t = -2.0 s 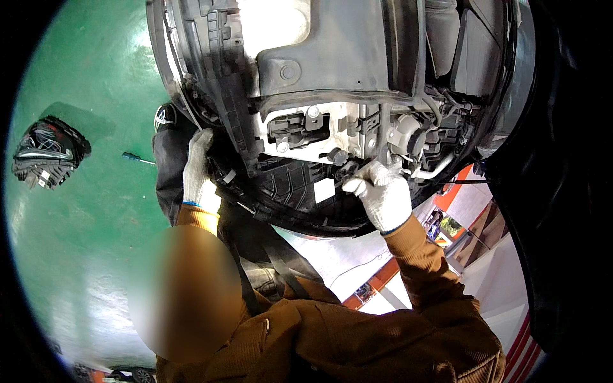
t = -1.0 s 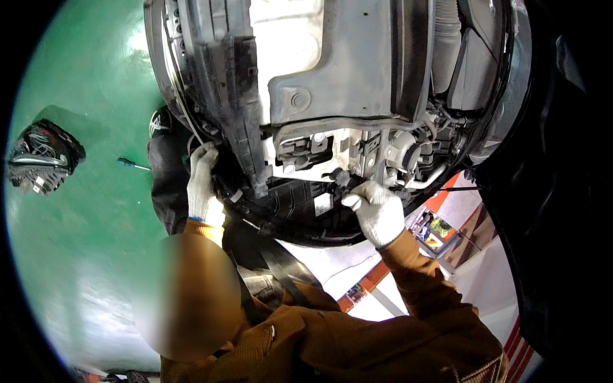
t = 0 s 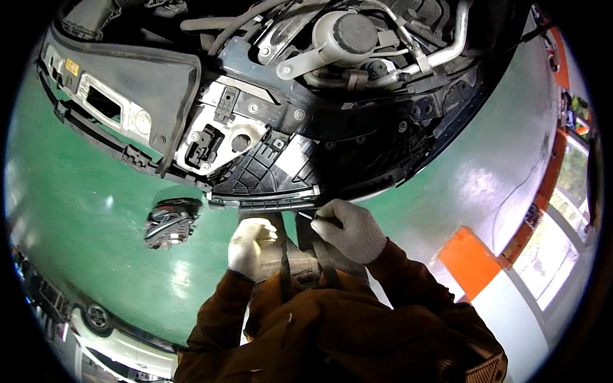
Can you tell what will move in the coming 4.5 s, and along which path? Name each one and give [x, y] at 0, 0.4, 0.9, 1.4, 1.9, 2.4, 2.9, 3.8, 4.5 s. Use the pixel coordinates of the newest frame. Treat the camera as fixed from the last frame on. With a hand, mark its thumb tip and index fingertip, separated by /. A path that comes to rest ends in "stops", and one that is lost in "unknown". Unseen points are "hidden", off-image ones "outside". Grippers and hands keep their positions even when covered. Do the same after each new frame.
small metal bolt: [306, 215] [313, 224] [299, 151] hidden hidden hidden hidden hidden hidden
left hand: [253, 221]/[262, 223] [304, 224]/[309, 222] [268, 204]/[279, 195] [220, 213]/[227, 207] [212, 168]/[218, 156] [222, 168]/[227, 157] [226, 167]/[229, 157] [234, 167]/[235, 157] [226, 187]/[221, 176]
right hand: [317, 226]/[322, 220] [319, 232]/[322, 228] [302, 166]/[307, 162] [289, 147]/[303, 144] [299, 147]/[310, 144] [299, 144]/[315, 140] [302, 140]/[320, 140] [312, 144]/[322, 135] [307, 144]/[318, 136]

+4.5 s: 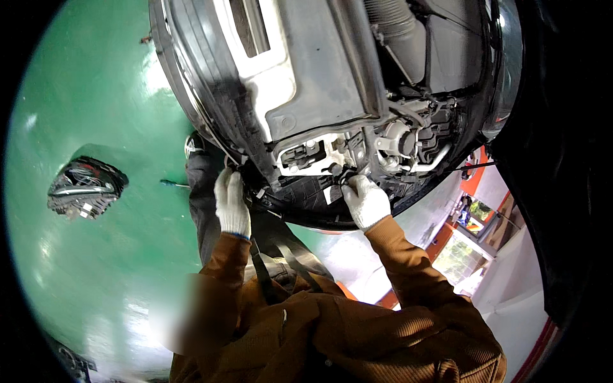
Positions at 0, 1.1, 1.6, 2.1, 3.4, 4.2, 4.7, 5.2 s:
socket wrench with black and red grip: hidden hidden hidden hidden [290, 191] [269, 191] [271, 193] [272, 195]
left hand: [236, 186]/[233, 172] [351, 205]/[342, 183] [346, 200]/[342, 183] [346, 201]/[342, 183] [298, 143]/[287, 139] [248, 142]/[232, 124] [320, 170]/[318, 165] [321, 177]/[319, 172]
right hand: [346, 184]/[351, 182] [352, 185]/[356, 179] [352, 181]/[356, 183] [354, 182]/[354, 185] [288, 267]/[285, 268] [264, 190]/[261, 192] [255, 202]/[256, 196] [256, 203]/[256, 201]

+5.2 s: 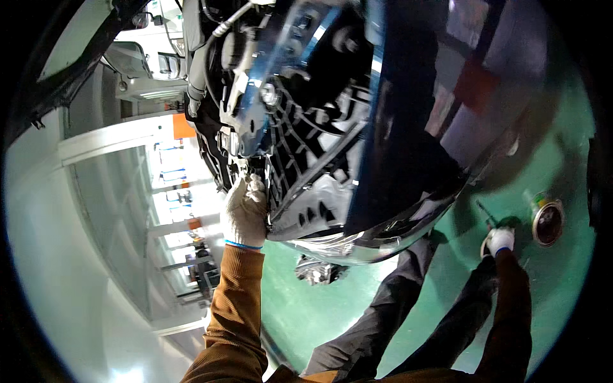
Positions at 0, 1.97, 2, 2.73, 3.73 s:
socket wrench with black and red grip: [491, 222] [186, 108] [176, 119] [203, 153] [225, 131]
left hand: [243, 183]/[247, 179] [258, 184]/[270, 167] [258, 184]/[270, 167] [269, 178]/[278, 164] [276, 171]/[287, 159]
right hand: [491, 242]/[493, 240] [160, 175]/[176, 132] [160, 178]/[178, 143] [170, 185]/[187, 163] [178, 172]/[197, 154]

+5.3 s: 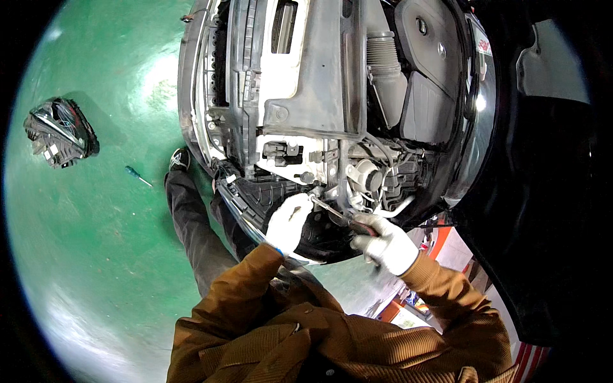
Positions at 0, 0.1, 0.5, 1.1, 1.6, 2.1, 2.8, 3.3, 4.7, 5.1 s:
right hand: [358, 247]/[356, 225] [359, 242]/[355, 219] [365, 231]/[356, 219] [360, 240]/[356, 217] [357, 238]/[352, 214] [357, 242]/[352, 215] [355, 236]/[348, 215] [355, 237]/[348, 210] [356, 239]/[346, 218] [353, 238]/[344, 212]

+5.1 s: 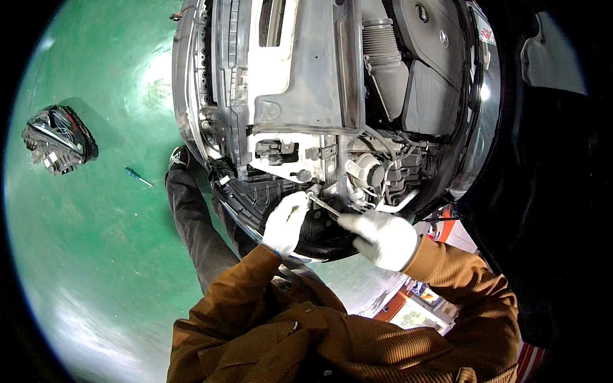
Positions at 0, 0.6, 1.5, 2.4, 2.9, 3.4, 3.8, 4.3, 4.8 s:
right hand: [353, 237]/[343, 211] [354, 239]/[350, 220] [361, 237]/[352, 223] [351, 237]/[345, 224] [357, 240]/[346, 226] [352, 237]/[346, 221] [357, 236]/[350, 220] stops

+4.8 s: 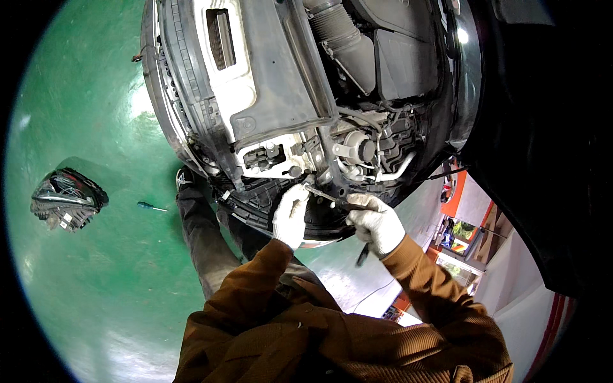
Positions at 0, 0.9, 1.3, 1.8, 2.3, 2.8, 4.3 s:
socket wrench with black and red grip: [344, 204] [344, 204] [358, 256] [295, 287] [275, 251] [272, 236] [308, 235]
left hand: [305, 201]/[305, 192] [298, 191]/[298, 179] [237, 210]/[225, 193] [191, 179]/[194, 174] [191, 172]/[191, 153] [179, 159]/[200, 148] [193, 177]/[207, 170]
right hand: [353, 214]/[350, 198] [355, 188]/[347, 193] [381, 260]/[363, 250] [305, 271]/[297, 277] [285, 232]/[279, 228] [293, 219]/[288, 211] [331, 225]/[341, 209]

